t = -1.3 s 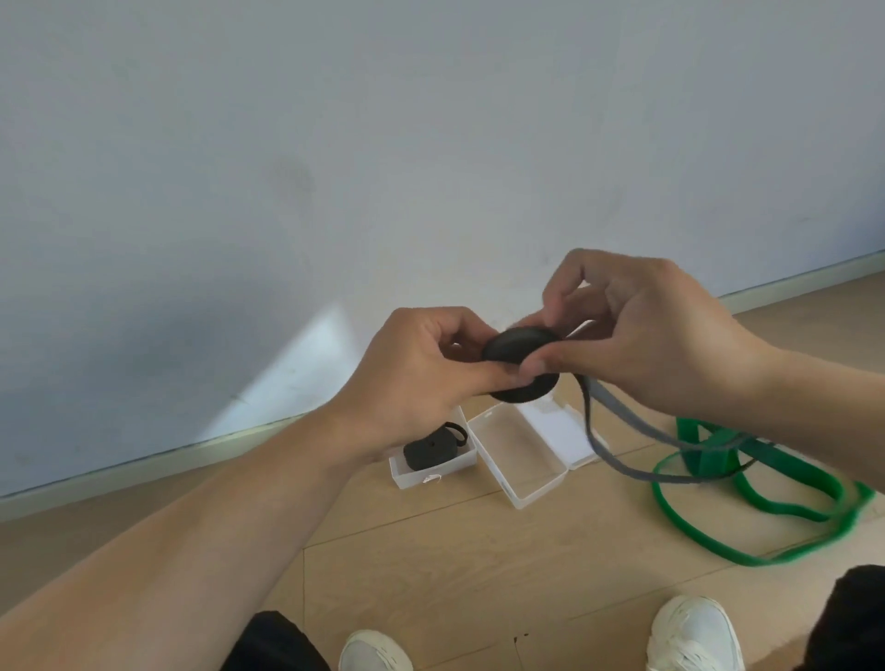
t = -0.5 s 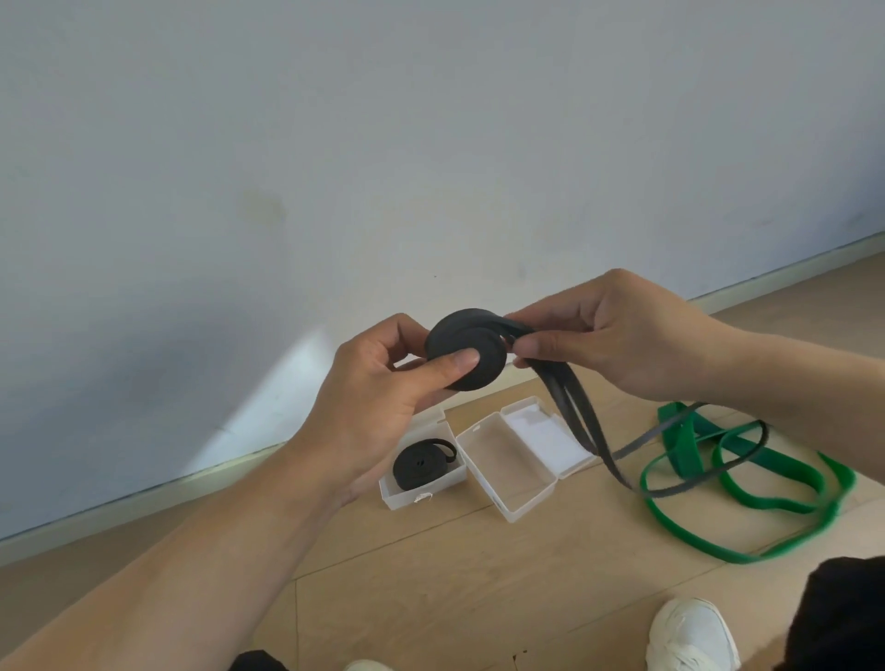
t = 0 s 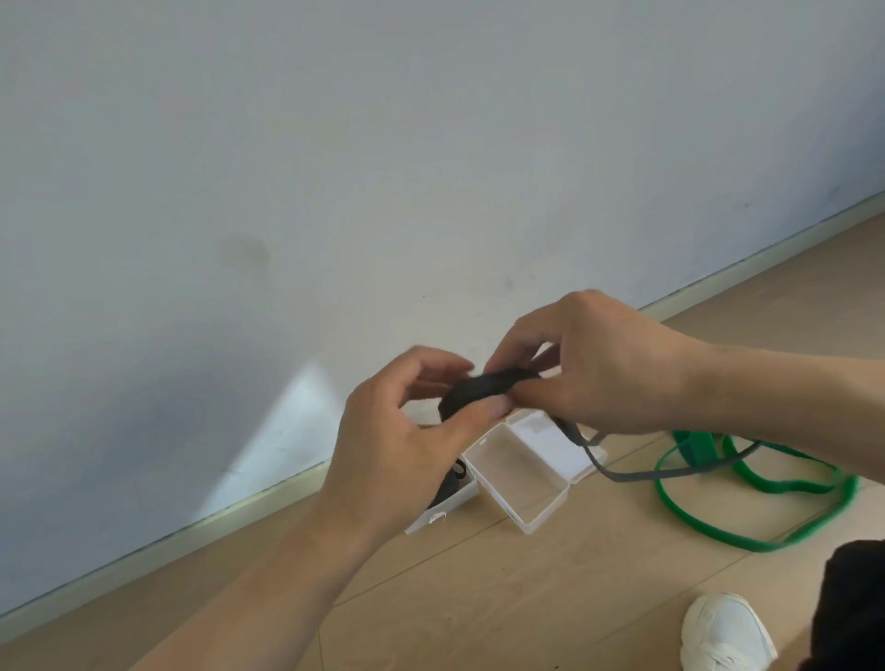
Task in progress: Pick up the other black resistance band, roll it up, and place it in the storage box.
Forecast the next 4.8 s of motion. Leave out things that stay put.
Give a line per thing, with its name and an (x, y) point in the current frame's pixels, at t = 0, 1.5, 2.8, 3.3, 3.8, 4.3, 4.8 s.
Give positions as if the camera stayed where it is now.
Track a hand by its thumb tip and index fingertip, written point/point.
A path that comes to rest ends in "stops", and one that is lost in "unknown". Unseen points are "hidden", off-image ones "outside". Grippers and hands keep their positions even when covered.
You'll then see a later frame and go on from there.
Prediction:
black resistance band: (481, 393) (498, 401) (486, 399) (462, 364) (498, 406) (473, 369) (500, 445)
left hand: (510, 404)/(480, 381) (500, 409)/(482, 401) (490, 400)/(484, 391) (440, 364)/(456, 355) (499, 420)/(489, 401) (454, 376)/(443, 383) (523, 430)/(499, 420)
right hand: (502, 389)/(480, 385) (506, 403)/(527, 372) (501, 392)/(494, 354) (484, 364)/(512, 335) (503, 404)/(523, 371) (504, 370)/(537, 349) (509, 424)/(514, 403)

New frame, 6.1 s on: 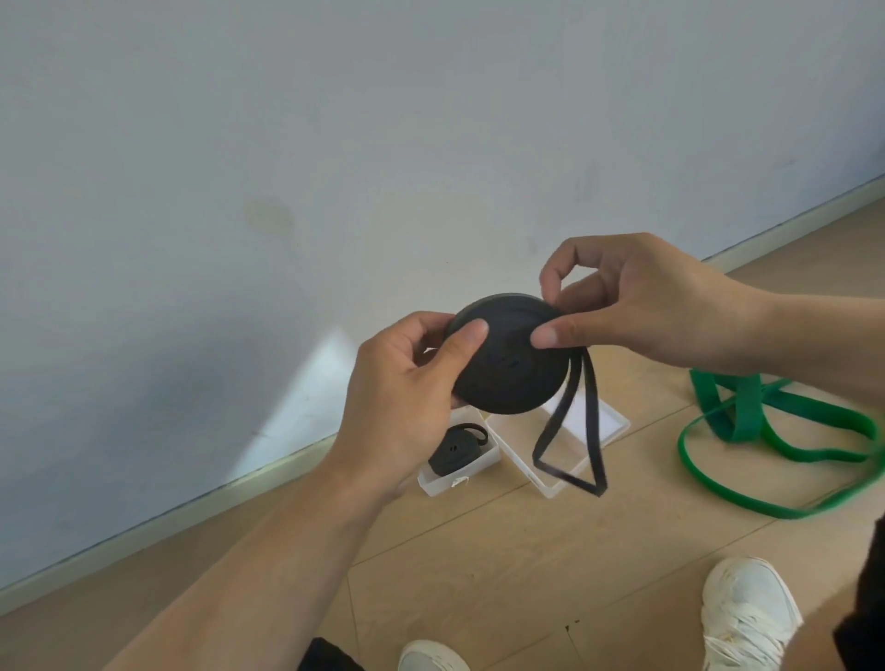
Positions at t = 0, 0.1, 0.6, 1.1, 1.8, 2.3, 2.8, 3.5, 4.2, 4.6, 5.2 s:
black resistance band: (509, 354) (515, 360) (515, 365) (529, 387) (493, 352) (504, 390) (480, 382) (486, 314) (466, 352) (472, 384) (506, 419)
left hand: (476, 325)/(478, 329) (492, 329)/(488, 342) (510, 350)/(489, 350) (547, 366)/(515, 334) (476, 313)/(473, 309) (512, 338)/(511, 339) (495, 329)/(492, 337) (480, 256)/(477, 266) (460, 321)/(466, 327) (465, 350)/(466, 355) (539, 418)/(524, 423)
right hand: (532, 337)/(548, 309) (536, 341)/(545, 309) (550, 341)/(555, 311) (536, 351)/(529, 329) (539, 325)/(507, 274) (534, 340)/(506, 315) (551, 318)/(545, 307) (551, 272)/(544, 256) (501, 318)/(510, 328) (508, 391)/(526, 379) (530, 423)/(531, 410)

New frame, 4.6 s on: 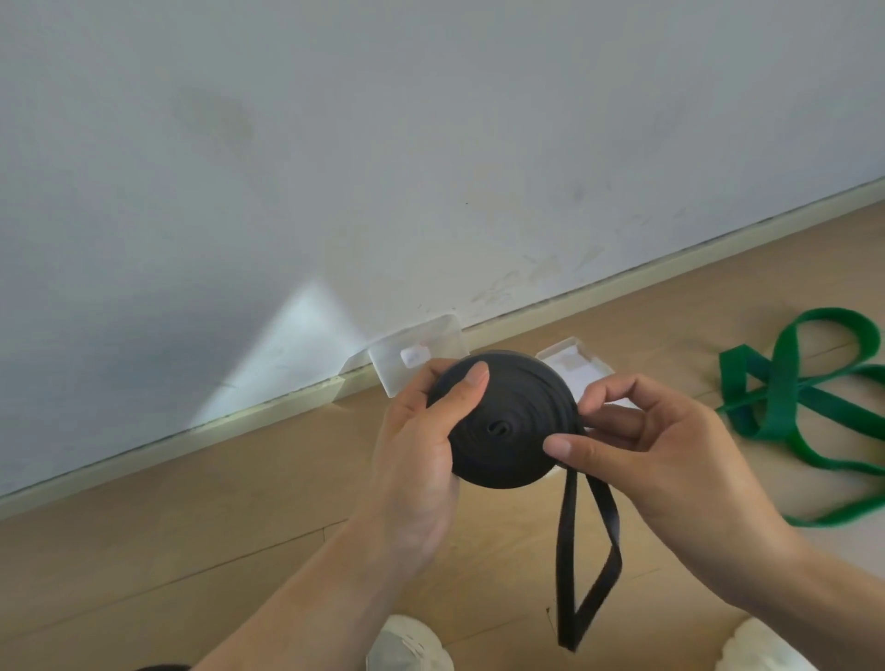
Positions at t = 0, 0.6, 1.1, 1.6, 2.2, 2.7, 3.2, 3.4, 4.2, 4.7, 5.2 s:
black resistance band: (503, 422) (544, 472) (548, 444) (562, 477) (571, 526) (549, 502) (464, 423) (454, 418) (458, 401) (485, 370) (562, 452)
left hand: (497, 372)/(497, 376) (594, 485)/(562, 469) (540, 402)/(539, 402) (543, 413)/(536, 426) (588, 440)/(580, 450) (561, 418)/(556, 432) (446, 351)/(451, 356) (435, 348)/(446, 353) (409, 337)/(422, 351) (421, 341)/(450, 355) (513, 355)/(538, 387)
right hand: (559, 450)/(577, 419) (575, 479)/(586, 478) (585, 444)/(618, 416) (601, 444)/(595, 417) (588, 460)/(585, 444) (601, 438)/(594, 428) (644, 419)/(607, 429) (674, 420)/(625, 378) (582, 469)/(562, 438) (537, 447)/(569, 366) (610, 400)/(587, 371)

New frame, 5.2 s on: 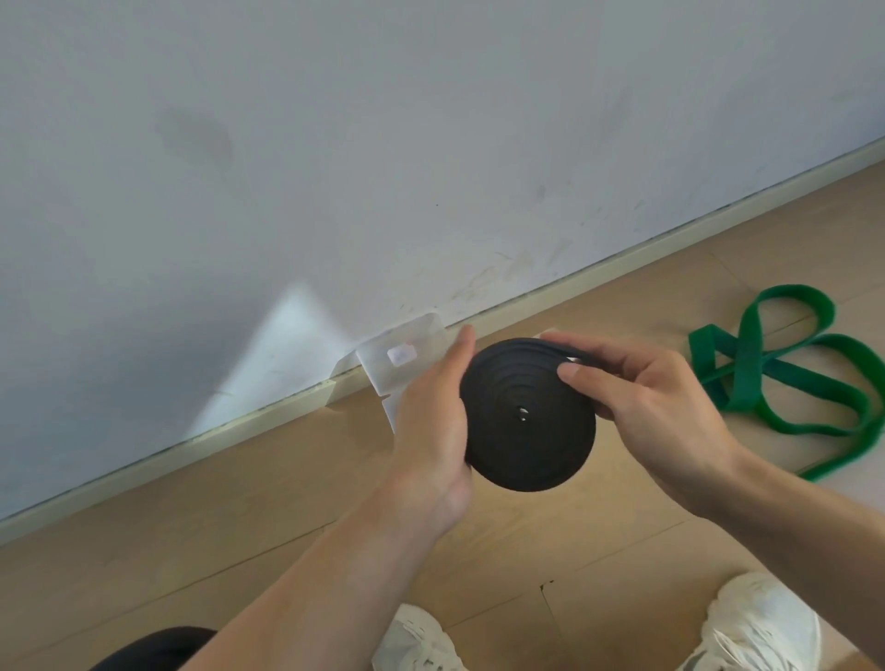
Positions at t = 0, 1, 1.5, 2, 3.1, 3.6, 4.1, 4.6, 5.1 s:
black resistance band: (526, 414) (480, 492) (436, 479) (430, 420) (414, 409) stops
left hand: (476, 330)/(503, 359) (393, 391)/(417, 405) (280, 313)/(291, 317) (394, 418)/(373, 408) (429, 427)/(381, 399) (428, 424)/(380, 398) (428, 426)/(381, 400) (433, 426)/(378, 392) (431, 434)/(365, 394)
right hand: (565, 364)/(542, 339) (487, 438)/(482, 357) (454, 423)/(455, 378) (442, 409)/(447, 402) (424, 404)/(436, 377) (435, 418)/(432, 403) (434, 416)/(432, 407) (435, 416)/(428, 406) (442, 382)/(432, 382)

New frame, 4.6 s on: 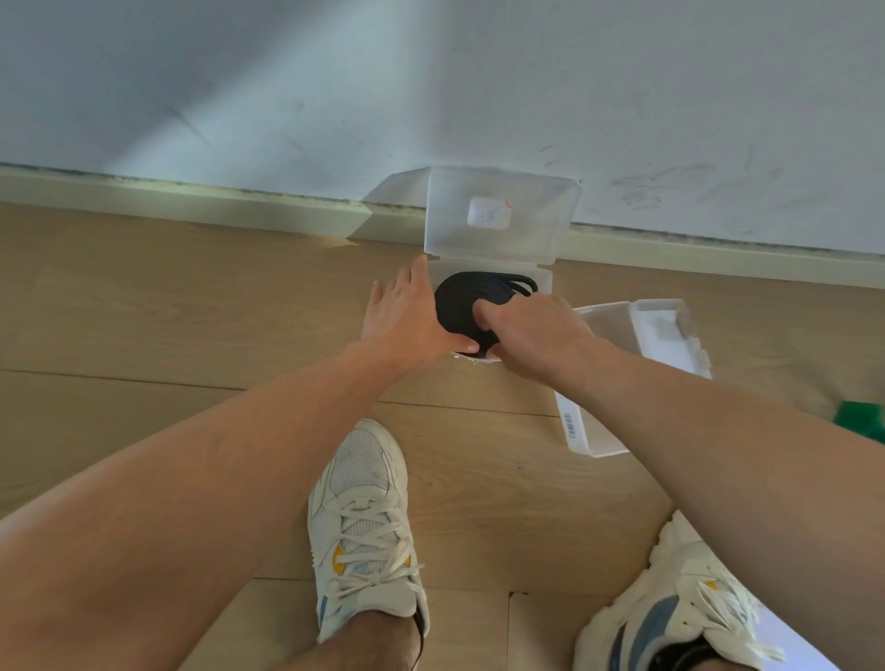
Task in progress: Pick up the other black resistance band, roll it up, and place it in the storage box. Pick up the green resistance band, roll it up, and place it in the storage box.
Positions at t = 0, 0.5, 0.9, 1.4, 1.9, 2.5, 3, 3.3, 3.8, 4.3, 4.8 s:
black resistance band: (470, 311) (477, 312) (504, 338) stops
green resistance band: (860, 421) (860, 421) (860, 421) (860, 421) (860, 421) (758, 453) outside outside outside outside (712, 485)
left hand: (479, 346)/(423, 259) (476, 359)/(406, 253) (704, 287)/(703, 190) unknown
right hand: (491, 337)/(487, 318) (538, 300)/(520, 290) (881, 308)/(835, 291) outside (800, 630)/(832, 575) outside unknown

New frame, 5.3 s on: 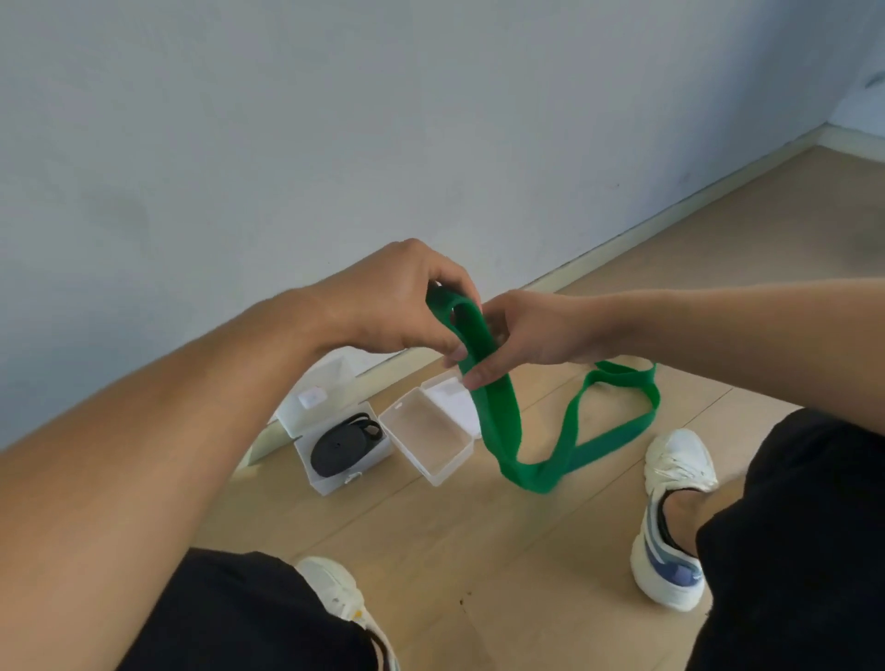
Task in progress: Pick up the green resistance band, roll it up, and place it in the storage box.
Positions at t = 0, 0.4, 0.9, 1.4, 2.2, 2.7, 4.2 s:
green resistance band: (505, 422) (507, 402) (499, 391) (508, 389) (509, 357) (463, 277) (511, 310)
left hand: (463, 356)/(479, 322) (451, 338)/(454, 294) (449, 267)/(443, 297) (476, 256)/(461, 283) (448, 259)/(454, 282) (443, 172)/(505, 195) (508, 244)/(510, 265)
right hand: (462, 381)/(453, 362) (446, 355)/(441, 339) (465, 328)/(458, 287) (451, 329)/(461, 281) (459, 306)/(458, 262) (468, 247)/(468, 196) (470, 277)/(471, 206)

